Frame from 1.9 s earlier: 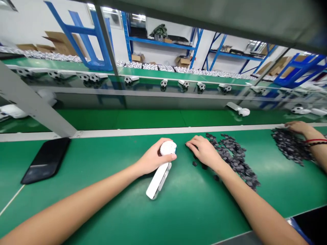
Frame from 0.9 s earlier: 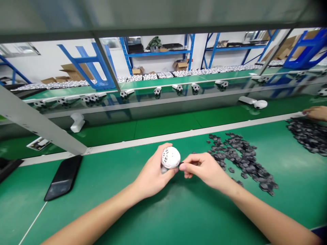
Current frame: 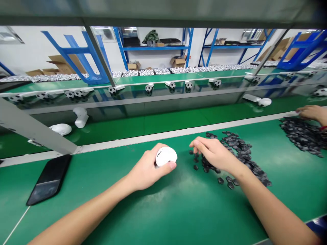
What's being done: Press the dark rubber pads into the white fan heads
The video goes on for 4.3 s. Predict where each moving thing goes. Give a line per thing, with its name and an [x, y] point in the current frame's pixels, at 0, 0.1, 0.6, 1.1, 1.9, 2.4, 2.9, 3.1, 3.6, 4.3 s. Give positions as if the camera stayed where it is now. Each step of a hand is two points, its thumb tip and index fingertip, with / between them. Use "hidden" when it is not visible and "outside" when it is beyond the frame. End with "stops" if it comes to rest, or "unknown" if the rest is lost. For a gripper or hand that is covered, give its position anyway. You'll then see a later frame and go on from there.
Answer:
white handheld fan: [166, 157] [162, 154] [163, 153] [161, 150] [165, 152] [166, 152] [167, 156] [166, 156] [164, 153] [166, 146]
dark rubber pad: [191, 152] [191, 152] [191, 151] [178, 160] [171, 167] [172, 167] hidden hidden hidden hidden
dark rubber pad: hidden hidden hidden hidden hidden hidden hidden [196, 159] [196, 159] [173, 169]
left hand: [176, 162]/[170, 156] [172, 158]/[168, 154] [170, 165]/[168, 144] [169, 164]/[164, 145] [178, 175]/[168, 150] [178, 172]/[169, 150] [175, 180]/[171, 159] [175, 178]/[173, 159] [172, 173]/[169, 154] [172, 171]/[176, 156]
right hand: [195, 143]/[192, 151] [196, 145]/[195, 150] [190, 152]/[191, 152] [179, 163]/[179, 160] [169, 168]/[178, 174] [174, 166]/[178, 172] [197, 157]/[194, 155] [197, 163]/[198, 157] [198, 160]/[198, 161] [171, 171]/[176, 172]

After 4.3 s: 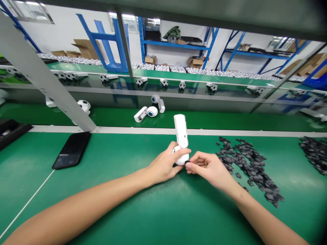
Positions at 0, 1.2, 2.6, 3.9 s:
white handheld fan: [181, 140] [178, 141] [189, 148] [179, 138]
left hand: [184, 165]/[190, 152] [185, 159]/[186, 153] [184, 168]/[187, 149] [183, 152]/[181, 147]
right hand: [186, 165]/[189, 167] [195, 153]/[191, 155] [186, 161]/[187, 162] [188, 155]/[183, 162]

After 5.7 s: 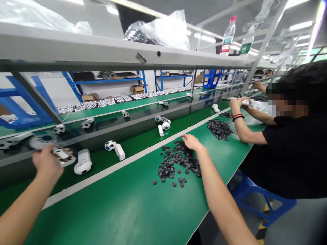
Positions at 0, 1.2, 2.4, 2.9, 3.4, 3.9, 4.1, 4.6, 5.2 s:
white handheld fan: [55, 151] outside [75, 201] [76, 204] [73, 208] [73, 214] [67, 215] [70, 215] [68, 219]
dark rubber pad: hidden hidden hidden [154, 172] [137, 188] [126, 185] [131, 179] [130, 179] [125, 186]
left hand: [60, 142]/[53, 146] [108, 182]/[116, 175] [113, 180]/[118, 184] [115, 181]/[116, 176] [116, 182]/[119, 176] [122, 182]/[120, 180] [117, 183]/[119, 175] [119, 183]/[120, 174] [124, 188]/[122, 177]
right hand: [181, 141]/[182, 137] [168, 146]/[172, 144] [155, 173]/[157, 171] [153, 176]/[156, 176] [135, 187]/[139, 190] [126, 188]/[127, 189] [133, 181]/[129, 181] [129, 181]/[129, 180] [128, 186]/[128, 190]

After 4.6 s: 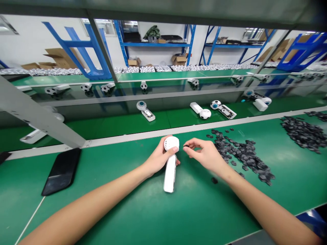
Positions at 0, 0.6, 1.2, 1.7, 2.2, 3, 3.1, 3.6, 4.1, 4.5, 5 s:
white handheld fan: [171, 163] [172, 165] [172, 168] [172, 170] [171, 169] [170, 148] [172, 150] [176, 154] [180, 160] [183, 175] [186, 168]
dark rubber pad: [185, 147] [178, 151] [179, 156] [181, 158] [179, 157] hidden hidden hidden hidden hidden hidden
dark rubber pad: hidden hidden hidden hidden [204, 161] [182, 156] [185, 156] [183, 159] hidden hidden hidden
left hand: [179, 147]/[174, 139] [184, 154]/[175, 142] [187, 163]/[180, 146] [184, 164]/[180, 146] [184, 164]/[179, 144] [174, 157]/[174, 136] [175, 160]/[176, 138] [189, 170]/[179, 141] [192, 170]/[184, 151] [196, 192]/[192, 162] [190, 188]/[192, 167]
right hand: [184, 148]/[183, 148] [181, 153]/[181, 156] [179, 156]/[176, 139] [188, 152]/[182, 146] [206, 164]/[207, 164] [187, 161]/[180, 156] [186, 158]/[183, 161] [180, 161]/[186, 169] [204, 160]/[196, 165] [218, 182]/[214, 176] [216, 190]/[214, 183]

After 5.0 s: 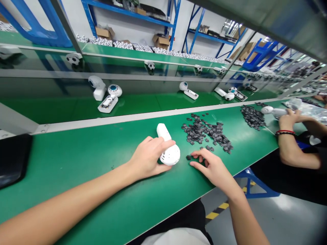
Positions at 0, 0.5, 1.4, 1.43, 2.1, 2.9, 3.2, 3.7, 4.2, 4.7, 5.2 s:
white handheld fan: [168, 146] [164, 145] [165, 144] [165, 144] [165, 145] [163, 135] [168, 138] [169, 140] [167, 140] [163, 136] [165, 134]
dark rubber pad: [189, 158] [186, 155] [172, 161] [172, 160] hidden hidden hidden hidden hidden hidden hidden
dark rubber pad: hidden hidden [199, 149] [199, 149] [203, 149] [185, 154] [171, 162] [169, 160] hidden hidden hidden
dark rubber pad: hidden hidden hidden hidden hidden hidden hidden hidden hidden [186, 139] [183, 148]
left hand: [171, 163]/[173, 145] [170, 161]/[170, 138] [179, 172]/[171, 141] [179, 171]/[171, 141] [175, 163]/[173, 145] [168, 159]/[169, 143] [168, 165]/[176, 149] [177, 174]/[175, 152] [173, 163]/[174, 154] [168, 151]/[170, 144] [169, 157]/[168, 141]
right hand: [192, 162]/[191, 157] [190, 156]/[185, 157] [172, 161]/[175, 167] [172, 161]/[175, 167] [205, 149]/[204, 146] [189, 156]/[185, 151] [174, 163]/[173, 167] [168, 162]/[174, 168] [172, 157]/[171, 164] [188, 144]/[186, 140] [184, 148]/[184, 149]

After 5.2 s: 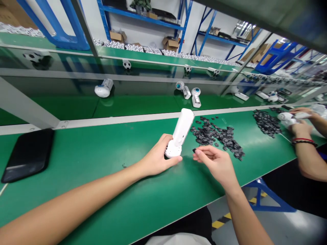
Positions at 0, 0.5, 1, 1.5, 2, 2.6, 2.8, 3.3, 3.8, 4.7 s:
white handheld fan: [179, 135] [187, 142] [189, 148] [135, 86] [149, 93] stops
white handheld fan: [104, 88] [104, 88] [104, 88] [104, 88] [152, 82] [189, 89] [221, 95] [184, 148] [164, 141] [175, 137]
dark rubber pad: [195, 150] [181, 157] hidden hidden hidden hidden hidden hidden hidden hidden
left hand: [181, 158]/[180, 142] [181, 164]/[183, 148] [183, 174]/[185, 157] [131, 100]/[126, 102] [143, 88]/[138, 79] unknown
right hand: [196, 151]/[195, 152] [181, 157]/[184, 161] [179, 160]/[178, 162] [219, 143]/[213, 140] [201, 151]/[196, 145] [204, 149]/[199, 147] [200, 152]/[197, 150] [188, 141]/[184, 144] [168, 136]/[171, 139] [195, 123]/[191, 124]

